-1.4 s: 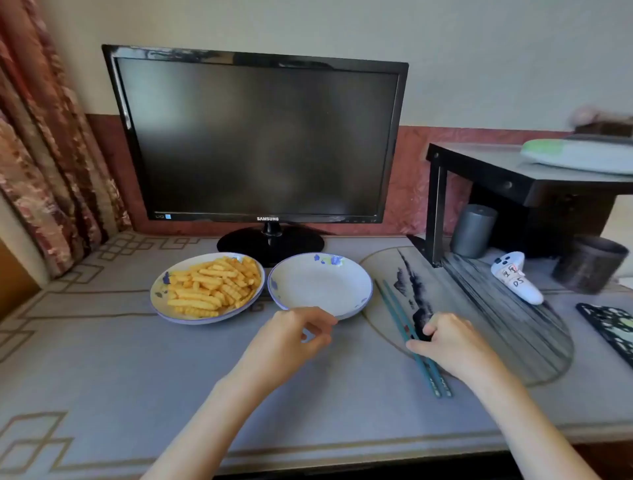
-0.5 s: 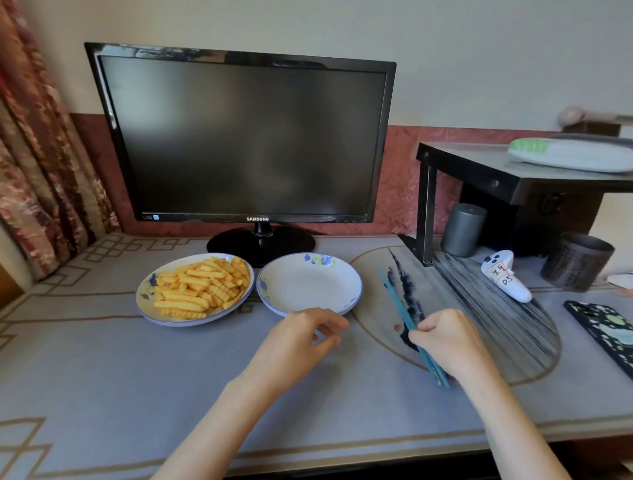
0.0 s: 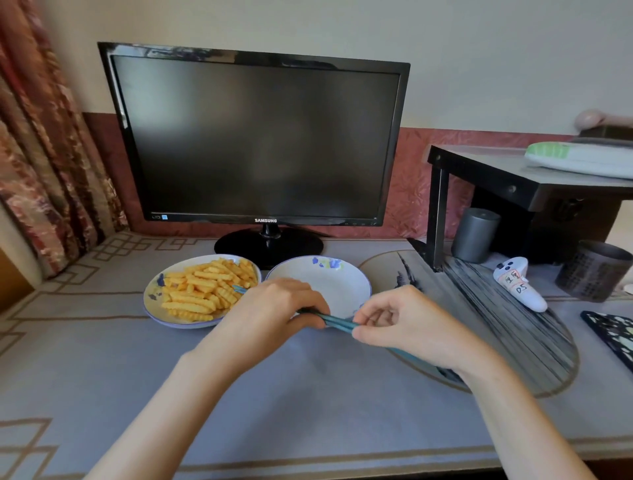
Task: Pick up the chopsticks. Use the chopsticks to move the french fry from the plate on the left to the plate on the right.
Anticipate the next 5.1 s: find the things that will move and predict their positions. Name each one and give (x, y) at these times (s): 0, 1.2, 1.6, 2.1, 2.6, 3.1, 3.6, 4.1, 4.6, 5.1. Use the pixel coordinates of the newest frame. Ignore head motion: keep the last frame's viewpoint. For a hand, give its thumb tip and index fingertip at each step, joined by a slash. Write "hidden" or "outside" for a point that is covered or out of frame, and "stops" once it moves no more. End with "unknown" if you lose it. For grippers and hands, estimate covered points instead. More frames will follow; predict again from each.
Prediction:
pair of blue chopsticks: (341, 324) (286, 268) (281, 253) (277, 254) (383, 256) (372, 252) (284, 251) (272, 253) (283, 251) (394, 258)
crinkle-cut french fry: hidden hidden hidden (196, 277) (304, 264) (307, 274) stops
crinkle-cut french fry: hidden hidden hidden hidden hidden hidden hidden (198, 276) (199, 265) (320, 267)
left hand: (327, 318)/(327, 318) (165, 274)/(177, 272) (134, 301)/(132, 292) (144, 295)/(147, 287) stops
right hand: (348, 333)/(355, 332) (309, 231)/(297, 260) (296, 223)/(280, 250) (294, 224)/(277, 254) (401, 235)/(382, 254) (387, 230)/(368, 250) (297, 220)/(280, 251) (282, 222)/(268, 255) (300, 221)/(281, 253) (411, 233)/(391, 257)

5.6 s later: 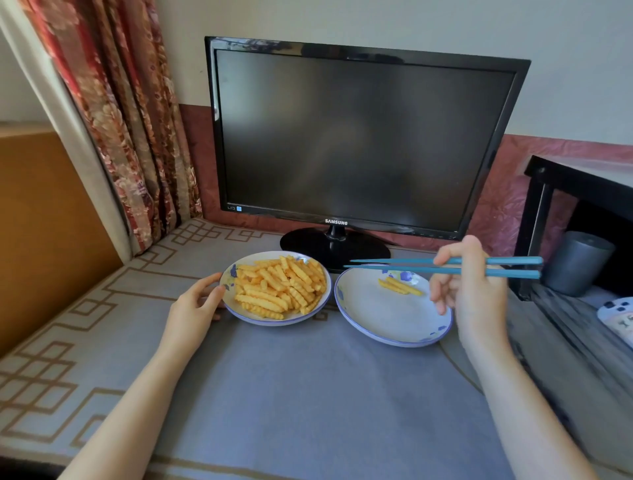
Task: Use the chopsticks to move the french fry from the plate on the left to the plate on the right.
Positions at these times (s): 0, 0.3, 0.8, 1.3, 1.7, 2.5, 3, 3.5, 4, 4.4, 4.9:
pair of blue chopsticks: (445, 265) (375, 264) (403, 264) (495, 289) (459, 279) (382, 281) (393, 280) (380, 292) (405, 292) (495, 287) (447, 283)
crinkle-cut french fry: (298, 270) (297, 270) (312, 262) (398, 286) (397, 295) stops
crinkle-cut french fry: hidden hidden hidden hidden hidden hidden hidden (299, 297) (310, 290) (393, 280) (388, 298)
right hand: (463, 241)/(442, 265) (395, 233)/(374, 264) (428, 237)/(402, 267) (519, 263)/(491, 290) (480, 252)/(456, 278) (402, 253)/(382, 281) (416, 250)/(395, 281) (398, 260)/(378, 296) (433, 263)/(411, 294) (523, 262)/(492, 287) (471, 256)/(444, 283)

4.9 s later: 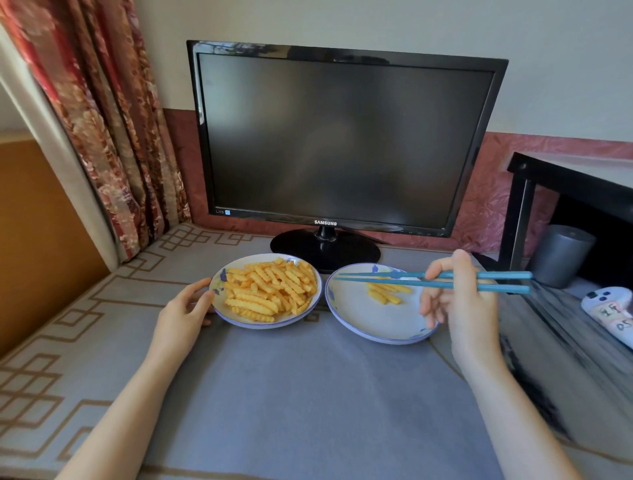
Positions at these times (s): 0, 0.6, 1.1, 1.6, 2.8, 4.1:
pair of blue chopsticks: (433, 279) (345, 294) (329, 301) (373, 295) (380, 280) (427, 275)
crinkle-cut french fry: hidden (249, 306) (249, 306) (260, 297) hidden (380, 291)
right hand: (456, 252)/(431, 280) (359, 258)/(342, 297) (337, 270)/(319, 303) (399, 263)/(378, 299) (399, 252)/(376, 282) (452, 247)/(424, 277)

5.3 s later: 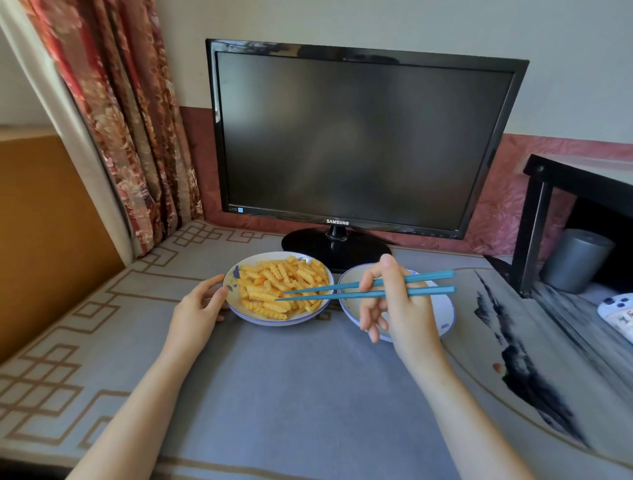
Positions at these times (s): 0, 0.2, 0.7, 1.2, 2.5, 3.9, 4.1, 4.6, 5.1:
pair of blue chopsticks: (366, 290) (355, 292) (415, 285) (521, 298) (344, 275) (492, 293) (458, 283) (371, 295) (374, 295)
crinkle-cut french fry: (267, 298) (266, 298) (301, 286) (411, 284) (423, 295) (423, 295) (423, 295) hidden hidden
crinkle-cut french fry: hidden hidden hidden hidden (271, 280) (403, 279) hidden hidden hidden
right hand: (384, 258)/(365, 292) (366, 256)/(349, 294) (443, 252)/(420, 288) (552, 277)/(519, 298) (357, 243)/(339, 276) (513, 269)/(485, 292) (479, 257)/(453, 283) (390, 266)/(370, 299) (389, 261)/(368, 302)

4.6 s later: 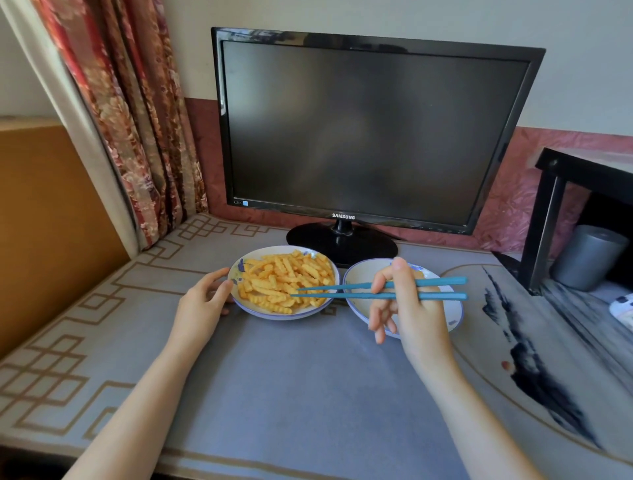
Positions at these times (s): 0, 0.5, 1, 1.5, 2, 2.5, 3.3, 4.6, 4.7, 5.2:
pair of blue chopsticks: (379, 290) (381, 290) (386, 288) (365, 288) (429, 284) (496, 292) (382, 289) (435, 277) (410, 274) (349, 270)
crinkle-cut french fry: hidden hidden hidden hidden (315, 280) (390, 285) hidden hidden hidden hidden
crinkle-cut french fry: hidden hidden hidden hidden (332, 294) (404, 301) hidden (403, 303) stops
crinkle-cut french fry: hidden hidden hidden hidden hidden hidden (299, 290) (372, 295) stops
right hand: (398, 260)/(378, 294) (397, 255)/(376, 297) (397, 253)/(376, 290) (378, 257)/(356, 294) (448, 253)/(423, 291) (518, 266)/(491, 292) (397, 258)/(378, 293) (457, 248)/(429, 277) (429, 246)/(404, 276) (362, 238)/(343, 272)

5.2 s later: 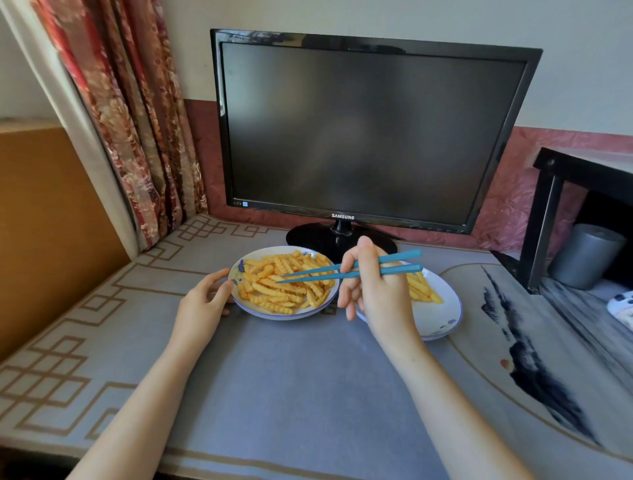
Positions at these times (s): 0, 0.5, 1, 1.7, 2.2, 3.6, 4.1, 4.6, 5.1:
pair of blue chopsticks: (349, 270) (391, 272) (493, 282) (398, 275) (388, 281) (407, 267) (371, 271) (403, 266) (387, 273)
crinkle-cut french fry: (277, 278) (294, 270) (392, 272) hidden hidden hidden hidden hidden hidden
crinkle-cut french fry: hidden hidden hidden (311, 284) (310, 283) (377, 289) (377, 289) (377, 289) hidden
right hand: (362, 238)/(343, 272) (412, 243)/(390, 278) (517, 257)/(489, 282) (418, 247)/(398, 277) (402, 252)/(384, 284) (424, 238)/(402, 268) (379, 243)/(365, 276) (421, 238)/(398, 272) (406, 244)/(387, 276)

